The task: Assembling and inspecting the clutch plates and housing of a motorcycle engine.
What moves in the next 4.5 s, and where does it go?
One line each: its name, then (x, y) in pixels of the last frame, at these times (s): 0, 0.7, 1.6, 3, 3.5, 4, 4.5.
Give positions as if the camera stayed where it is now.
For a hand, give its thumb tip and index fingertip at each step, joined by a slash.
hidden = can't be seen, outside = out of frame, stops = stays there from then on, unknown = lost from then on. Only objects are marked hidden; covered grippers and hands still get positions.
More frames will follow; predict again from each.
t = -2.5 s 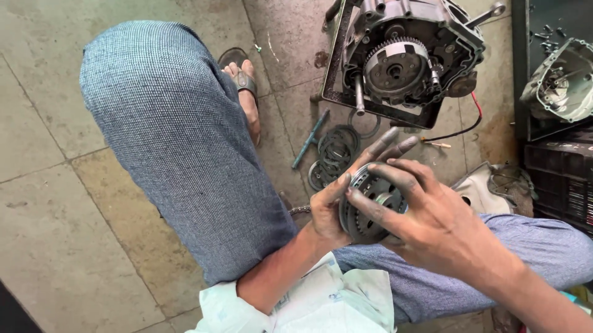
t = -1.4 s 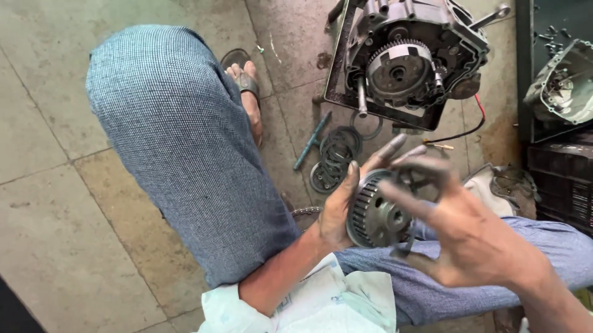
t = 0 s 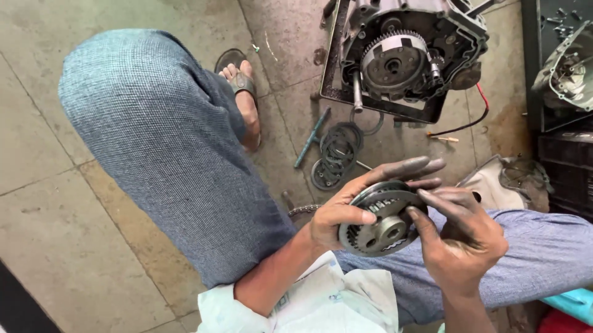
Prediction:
splined metal clutch hub: (382, 222) (389, 218) (388, 230) (359, 195) (354, 188) (364, 187) (367, 185)
steel clutch plate with inner teeth: (385, 222) (390, 222) (388, 224) (360, 192) (354, 188) (364, 188) (367, 186)
left hand: (368, 222)/(422, 161) (376, 222)/(426, 169) (393, 226)/(397, 201) (306, 160)/(325, 172) (321, 166)/(332, 165) (340, 170)/(341, 152) (342, 164)/(339, 162)
right hand: (412, 210)/(428, 192) (413, 212)/(433, 201) (427, 228)/(415, 206) (413, 200)/(379, 181) (380, 199)/(374, 184) (393, 195)/(389, 176) (399, 202)/(405, 177)

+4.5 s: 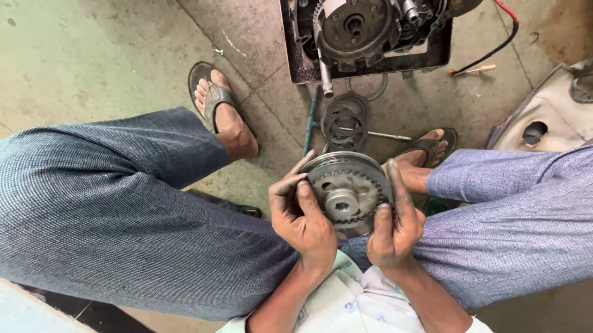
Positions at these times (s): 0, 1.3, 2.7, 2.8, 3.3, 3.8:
splined metal clutch hub: (343, 193) (360, 175) (358, 187) (358, 187) (314, 171) (300, 173)
steel clutch plate with inner teeth: (343, 195) (434, 233) (359, 189) (360, 190) (553, 208) (402, 127)
left hand: (304, 183)/(305, 178) (316, 163)/(340, 139) (320, 174)/(334, 142) (310, 171)/(330, 145) (283, 168)/(282, 144) (279, 175)/(261, 149)
right hand: (386, 202)/(392, 166) (436, 254)/(454, 256) (367, 226)/(359, 230) (374, 226)/(365, 228) (515, 184)/(514, 178) (421, 118)/(423, 115)

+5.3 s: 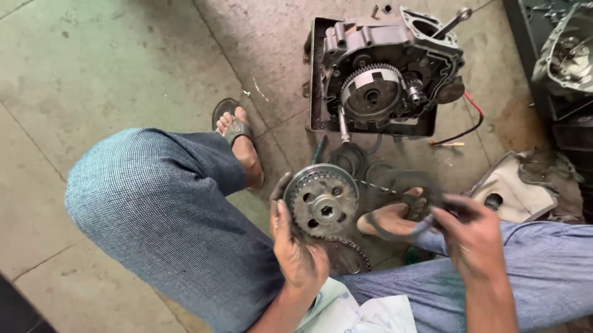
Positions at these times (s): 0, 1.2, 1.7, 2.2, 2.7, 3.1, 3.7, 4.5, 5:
splined metal clutch hub: (322, 203) (345, 209) (335, 197) (339, 205) (369, 218) (372, 220) (376, 223) stops
steel clutch plate with inner teeth: (380, 178) (380, 178) (376, 178) (402, 182) (372, 225) (370, 222) (374, 221) stops
dark tabbed friction plate: (404, 205) (339, 206) (330, 195) (334, 202) (365, 212) (368, 215) (372, 218) stops
left hand: (280, 202)/(289, 178) (302, 201)/(319, 182) (289, 198)/(308, 179) (293, 197)/(313, 176) (323, 201)/(347, 185) (323, 204)/(348, 185) (327, 203)/(353, 189) (347, 208)/(357, 189) (345, 204)/(356, 193)
right hand: (428, 215)/(429, 203) (400, 197)/(399, 196) (372, 191)/(371, 185) (416, 190)/(424, 183) (410, 249)/(411, 232) (404, 242)/(407, 229) (408, 239)/(414, 224) stops

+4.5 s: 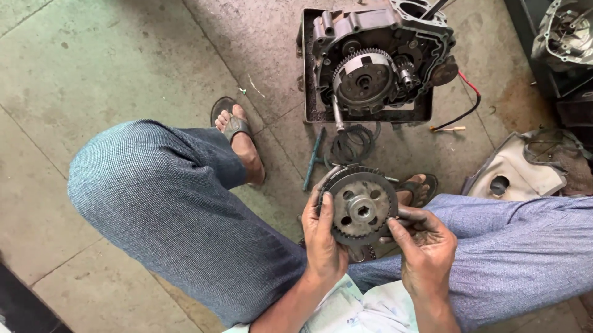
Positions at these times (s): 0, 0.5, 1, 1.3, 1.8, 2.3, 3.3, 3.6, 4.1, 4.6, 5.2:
splined metal clutch hub: (360, 206) (361, 207) (362, 205) (360, 207) (359, 210) (360, 214) (376, 193) (348, 182) (356, 181) (355, 176) (334, 161)
steel clutch plate with inner teeth: (359, 209) (361, 208) (362, 205) (361, 207) (359, 210) (361, 214) (385, 211) (453, 169) (383, 178) (384, 167) (337, 159)
dark tabbed friction plate: (356, 201) (357, 203) (358, 201) (358, 202) (358, 205) (360, 209) (369, 190) (339, 183) (346, 182) (346, 178) (328, 164)
left hand: (327, 194)/(338, 176) (326, 191)/(337, 180) (324, 191)/(341, 183) (321, 190)/(340, 184) (325, 190)/(340, 181) (324, 196)/(335, 184) (326, 142)/(405, 127) (306, 143)/(369, 130) (315, 139)/(371, 125) (315, 137)/(366, 117) (298, 138)/(343, 98)
right hand: (394, 224)/(399, 212) (397, 221)/(401, 209) (392, 219)/(397, 211) (393, 218)/(397, 210) (391, 205)/(394, 193) (391, 208)/(394, 197) (436, 203)/(442, 195) (457, 216)/(463, 216) (383, 215)/(379, 222) (386, 210)/(384, 218) (388, 201)/(393, 198)

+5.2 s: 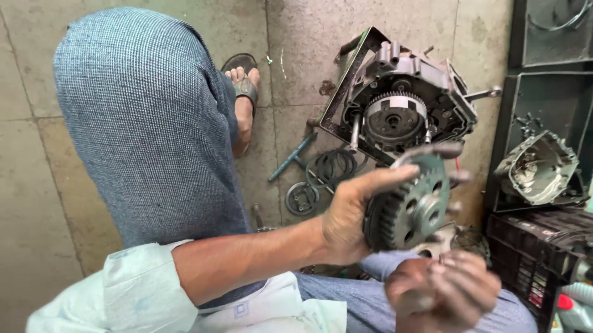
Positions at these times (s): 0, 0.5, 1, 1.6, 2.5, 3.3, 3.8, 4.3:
splined metal clutch hub: (412, 205) (397, 134) (361, 141) (389, 168) (406, 201) (401, 194) (397, 193) (399, 198)
steel clutch plate with inner teeth: (410, 203) (389, 134) (355, 140) (384, 168) (400, 202) (393, 195) hidden hidden
dark tabbed friction plate: hidden hidden hidden (483, 252) (398, 199) (395, 196) (386, 196) (389, 199)
left hand: (404, 163)/(450, 149) (355, 108)/(418, 78) (312, 101)/(364, 101) (344, 106)/(423, 99) (368, 127)/(446, 131) (373, 129)/(435, 137) (385, 143)/(428, 149) (390, 148)/(426, 153)
right hand: (406, 261)/(416, 262) (313, 222)/(316, 200) (332, 221)/(333, 214) (528, 294)/(524, 287) (433, 230)/(436, 225) (417, 238)/(439, 234) (370, 237)/(377, 209) (380, 236)/(370, 231)

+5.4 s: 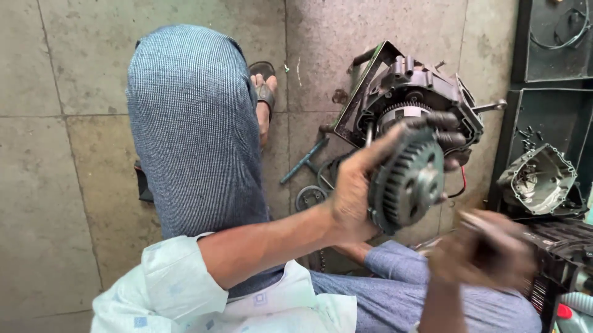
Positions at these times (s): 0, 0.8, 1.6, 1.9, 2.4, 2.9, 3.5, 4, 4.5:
splined metal clutch hub: (412, 181) (396, 150) (442, 231) (440, 232) (445, 239) (437, 226) (413, 151) (406, 162) (414, 183)
dark tabbed friction plate: (406, 180) (388, 150) (436, 226) (434, 228) (437, 234) (430, 223) (405, 153) (398, 163) (406, 183)
steel clutch plate with inner teeth: hidden hidden (398, 232) (398, 229) (399, 234) (396, 223) (408, 152) (401, 162) (410, 182)
left hand: (387, 125)/(436, 124) (337, 90)/(407, 88) (411, 160)/(475, 163) (410, 167)/(469, 172) (419, 176)/(476, 179) (399, 156)/(472, 166) (363, 114)/(415, 106) (365, 109)/(430, 100) (378, 123)/(448, 118)
right hand: (378, 219)/(392, 202) (342, 200)/(350, 189) (436, 265)/(436, 250) (431, 261)/(434, 252) (435, 256)/(437, 247) (429, 253)/(438, 251) (337, 203)/(341, 196) (328, 208)/(334, 199) (456, 259)/(453, 252)

